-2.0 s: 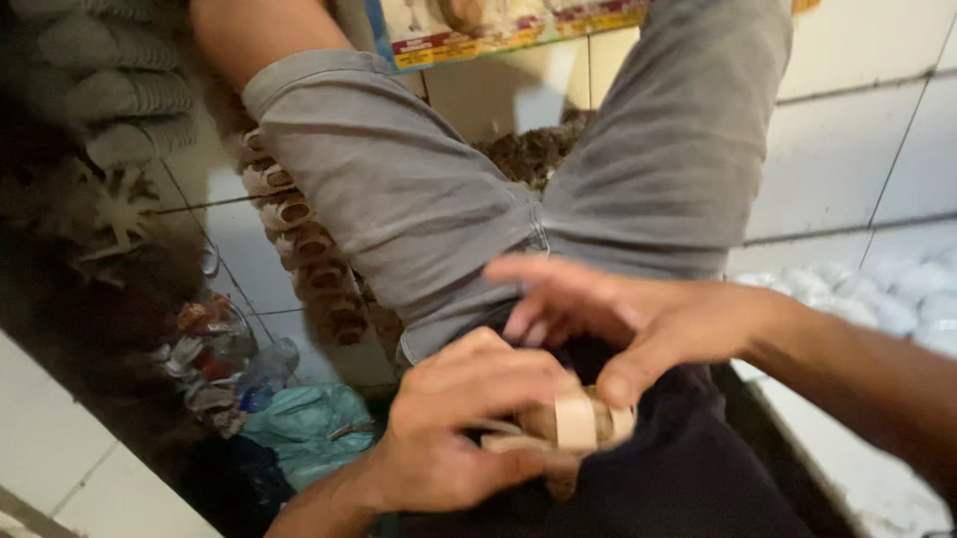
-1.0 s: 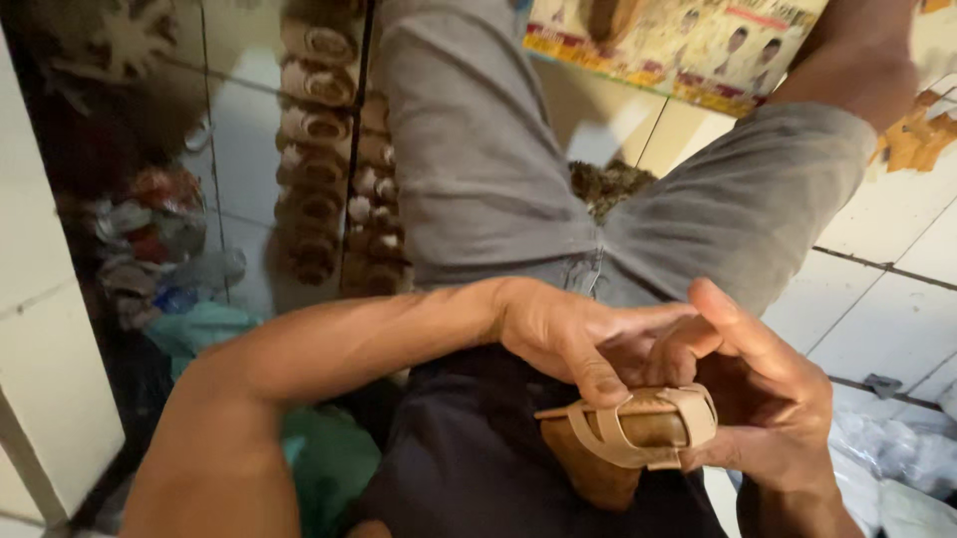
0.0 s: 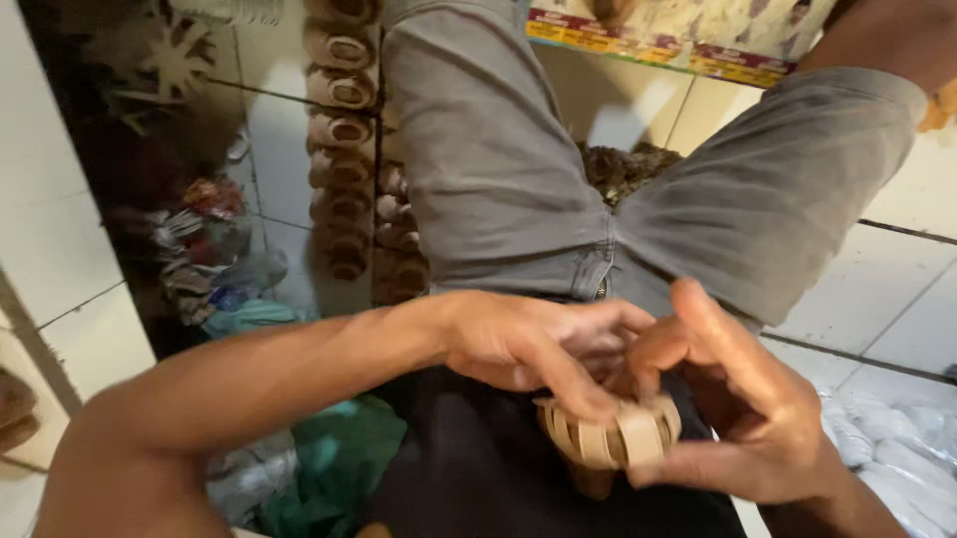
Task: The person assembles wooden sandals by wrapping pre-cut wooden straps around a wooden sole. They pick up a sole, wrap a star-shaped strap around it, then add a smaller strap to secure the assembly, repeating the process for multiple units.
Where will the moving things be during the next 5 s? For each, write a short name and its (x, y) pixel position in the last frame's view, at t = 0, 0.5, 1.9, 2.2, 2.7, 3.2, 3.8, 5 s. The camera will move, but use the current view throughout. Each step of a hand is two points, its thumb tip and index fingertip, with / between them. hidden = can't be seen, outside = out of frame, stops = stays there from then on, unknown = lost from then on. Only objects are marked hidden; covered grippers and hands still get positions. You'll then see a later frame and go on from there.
wooden last with beige sandal upper: (607, 438) (617, 216) outside stops
tan heel strap piece: hidden hidden outside (944, 106) (749, 156) (734, 170) (771, 156) (732, 170)
left hand: (603, 406)/(670, 346) (651, 260)/(648, 136) (755, 94)/(766, 30) (841, 13)/(894, 43) (666, 80)/(726, 78) (698, 189)/(774, 115) (705, 186)/(757, 133) (690, 188)/(713, 144)
right hand: (647, 479)/(695, 291) (702, 229)/(793, 124) outside outside (804, 262)/(867, 176) (717, 244)/(862, 118) (731, 219)/(780, 179) (712, 217)/(791, 149)

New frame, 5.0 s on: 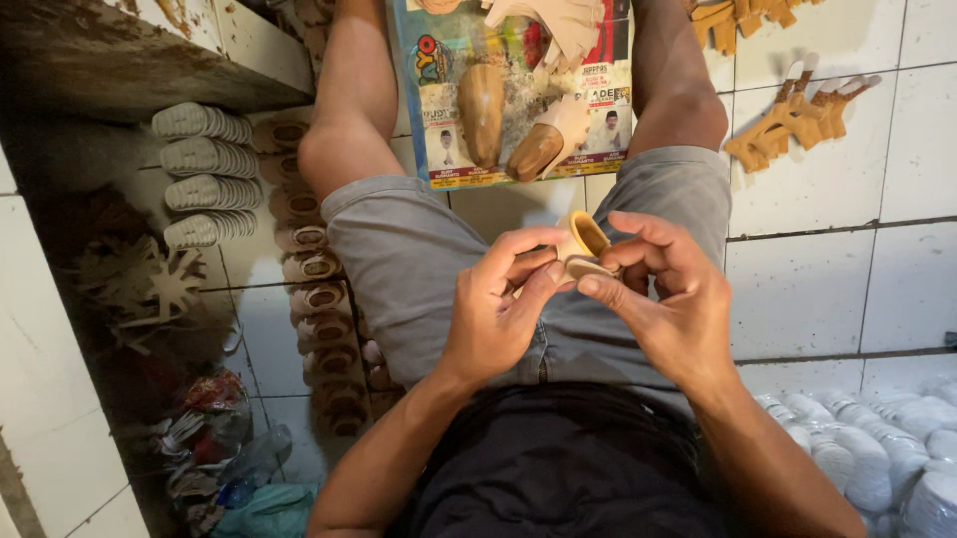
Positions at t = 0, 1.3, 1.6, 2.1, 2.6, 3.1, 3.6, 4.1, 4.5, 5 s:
wooden last with beige sandal upper: (547, 140) (547, 140) (554, 124) (512, 129) (525, 142) (536, 190) (535, 222) (521, 243) (514, 239) (555, 167)
tan heel strap piece: (583, 247) (596, 227) (688, 202) (657, 213) (597, 187) (600, 223) (594, 251) (567, 272) (565, 265) (589, 202)
left hand: (557, 268)/(560, 234) (586, 276)/(596, 255) (596, 157)/(586, 106) (516, 121)/(526, 91) (538, 171)/(539, 133) (557, 207)/(533, 161) (555, 241)/(539, 203) (533, 278)/(522, 233) (524, 262)/(511, 215) (572, 217)/(545, 189)
right hand: (589, 283)/(618, 221) (610, 264)/(612, 242) (695, 243)/(687, 237) (655, 255)/(667, 238) (613, 229)/(631, 175) (581, 248)/(622, 191) (566, 278)/(612, 226) (545, 302)/(591, 255) (548, 295)/(583, 239) (625, 204)/(609, 179)

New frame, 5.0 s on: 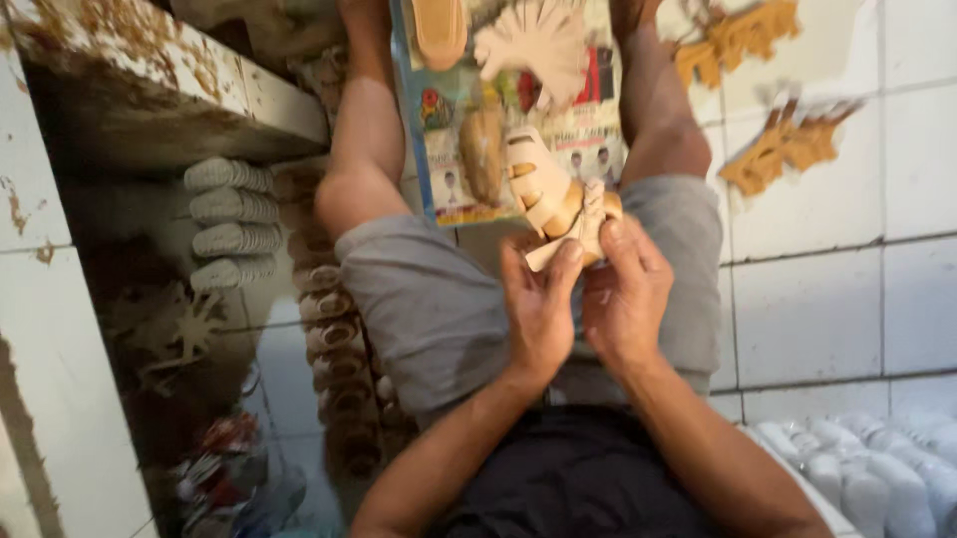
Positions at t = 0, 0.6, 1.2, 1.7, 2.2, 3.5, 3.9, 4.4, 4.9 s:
wooden last with beige sandal upper: (553, 202) (524, 187) (390, 254) (406, 259) (402, 264) (425, 284) (428, 286) (433, 289) (460, 236)
tan heel strap piece: (583, 232) (485, 220) hidden hidden hidden hidden hidden hidden (482, 291)
left hand: (568, 246)/(542, 221) (506, 249)/(476, 237) (407, 259)/(390, 255) (415, 262)/(396, 259) (414, 262)/(399, 258) (431, 315)/(411, 279) (440, 323)/(422, 312) (437, 326)/(420, 311) (418, 302)/(449, 286)
right hand: (617, 231)/(601, 210) (560, 242)/(573, 209) (405, 246)/(409, 234) (412, 240)/(403, 228) (416, 254)/(416, 247) (442, 311)/(440, 243) (441, 313)/(432, 261) (428, 266)/(422, 257) (463, 200)/(452, 180)

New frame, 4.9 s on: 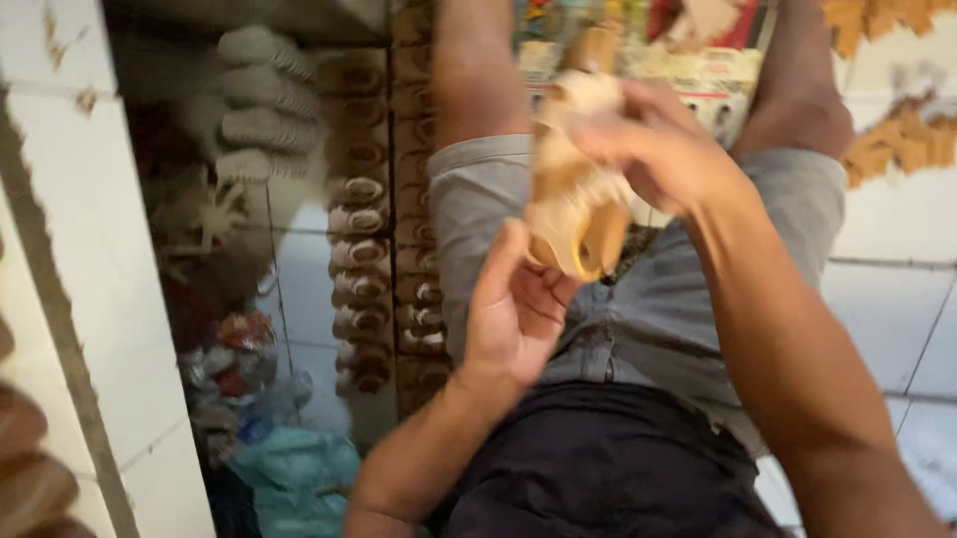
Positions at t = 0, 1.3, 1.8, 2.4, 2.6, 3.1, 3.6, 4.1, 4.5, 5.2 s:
wooden last with beige sandal upper: (579, 176) (614, 196) (514, 202) (505, 216) (504, 226) (606, 115) (682, 128) (665, 170) (667, 137) (584, 140)
tan heel strap piece: (576, 244) (601, 261) hidden hidden hidden (558, 189) (659, 209) (642, 244) (668, 210) (584, 168)
left hand: (500, 242)/(537, 231) (553, 232)/(548, 228) (492, 239)/(473, 223) (494, 251)/(474, 233) (498, 258)/(477, 239) (588, 205)/(531, 173) (631, 208)/(626, 96) (626, 234)/(609, 135) (623, 198)/(593, 102) (537, 114)/(607, 101)
right hand: (583, 132)/(565, 105) (619, 188)/(609, 118) (504, 183)/(488, 165) (522, 211)/(496, 193) (539, 242)/(514, 222) (616, 208)/(651, 116) (632, 236)/(670, 118) (677, 235)/(665, 150) (662, 223)/(710, 127) (671, 234)/(669, 196)

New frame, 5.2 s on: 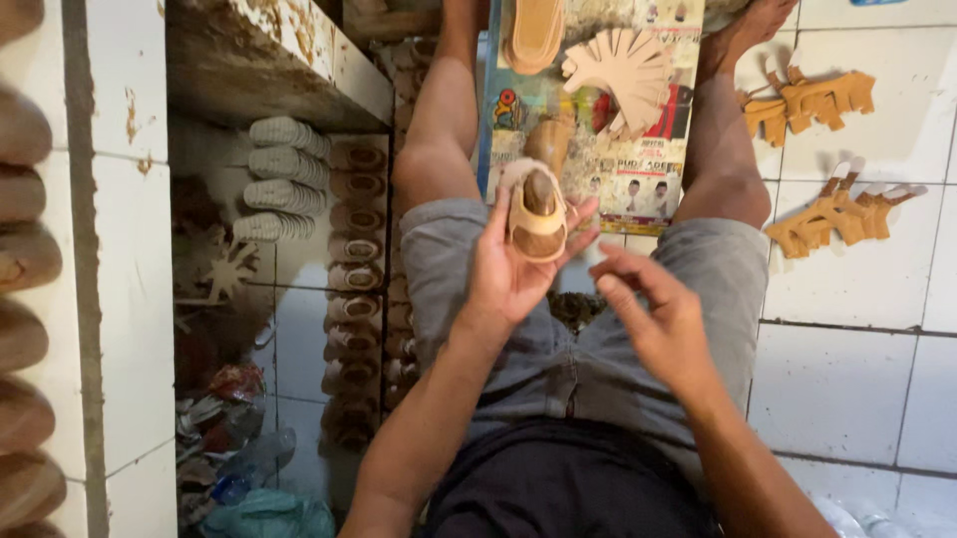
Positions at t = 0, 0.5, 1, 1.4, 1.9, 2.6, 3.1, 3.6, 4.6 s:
wooden last with beige sandal upper: (535, 209) (540, 228) (590, 220) (627, 234) (596, 270) (569, 349) (581, 358) (564, 347) (213, 385)
tan heel strap piece: (537, 232) (541, 246) (600, 270) (628, 292) (591, 315) (573, 387) (550, 388) (523, 388) (267, 422)
left hand: (498, 189)/(552, 180) (510, 205)/(561, 212) (574, 254)/(547, 192) (596, 306)/(583, 206) (572, 277)/(585, 232) (557, 339)/(573, 311) (578, 330)/(580, 336) (512, 296)/(575, 291) (239, 427)/(152, 366)
right hand: (606, 285)/(604, 254) (585, 297)/(583, 267) (579, 292)/(631, 209) (607, 325)/(624, 224) (621, 280)/(605, 241) (596, 325)/(580, 291) (607, 339)/(591, 318) (640, 302)/(617, 268) (551, 244)/(545, 233)

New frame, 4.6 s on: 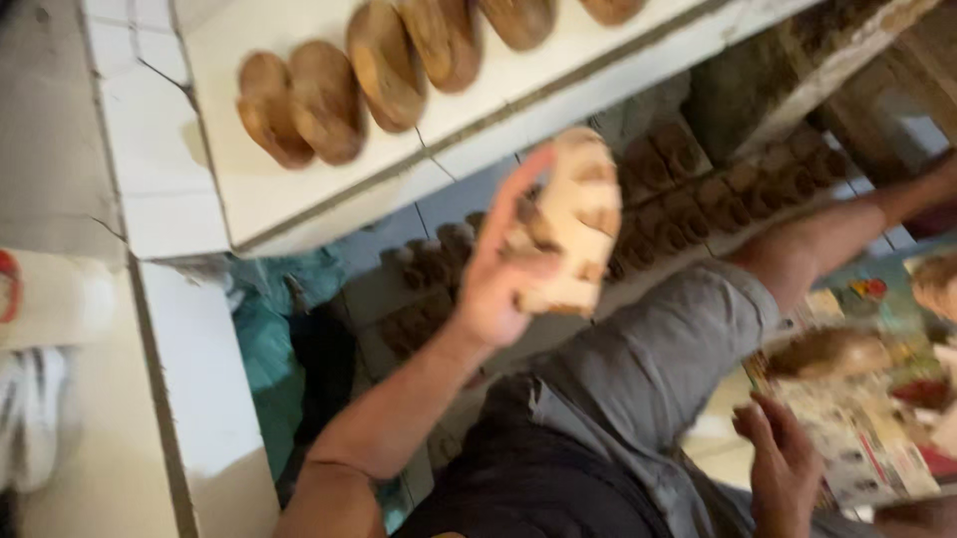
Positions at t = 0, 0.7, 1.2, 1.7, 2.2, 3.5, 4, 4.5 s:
wooden last with beige sandal upper: (571, 221) (659, 325) (776, 251) outside outside outside outside outside
tan heel strap piece: (559, 287) (641, 374) (765, 291) outside outside outside hidden hidden
glossy wooden shoe last: (827, 356) (827, 356) (827, 356) (827, 356) (827, 356) (827, 356) (827, 356) (850, 356)
brown wooden shoe last: (610, 9) (610, 9) (610, 9) (610, 9) (610, 9) outside outside hidden
brown wooden shoe last: (516, 18) (516, 18) (516, 18) (516, 18) (516, 18) outside outside hidden
brown wooden shoe last: (441, 37) (441, 37) (441, 37) (441, 37) (441, 37) outside outside hidden
brown wooden shoe last: (386, 63) (386, 63) (386, 63) (386, 63) (386, 63) outside outside hidden
left hand: (555, 270)/(550, 153) (647, 349)/(678, 264) (783, 315)/(805, 214) (898, 273)/outside (872, 51)/outside outside outside unknown
right hand: (754, 409)/(755, 394) (698, 434)/(805, 397) (820, 430)/(880, 405) outside outside outside outside (825, 322)/(944, 312)

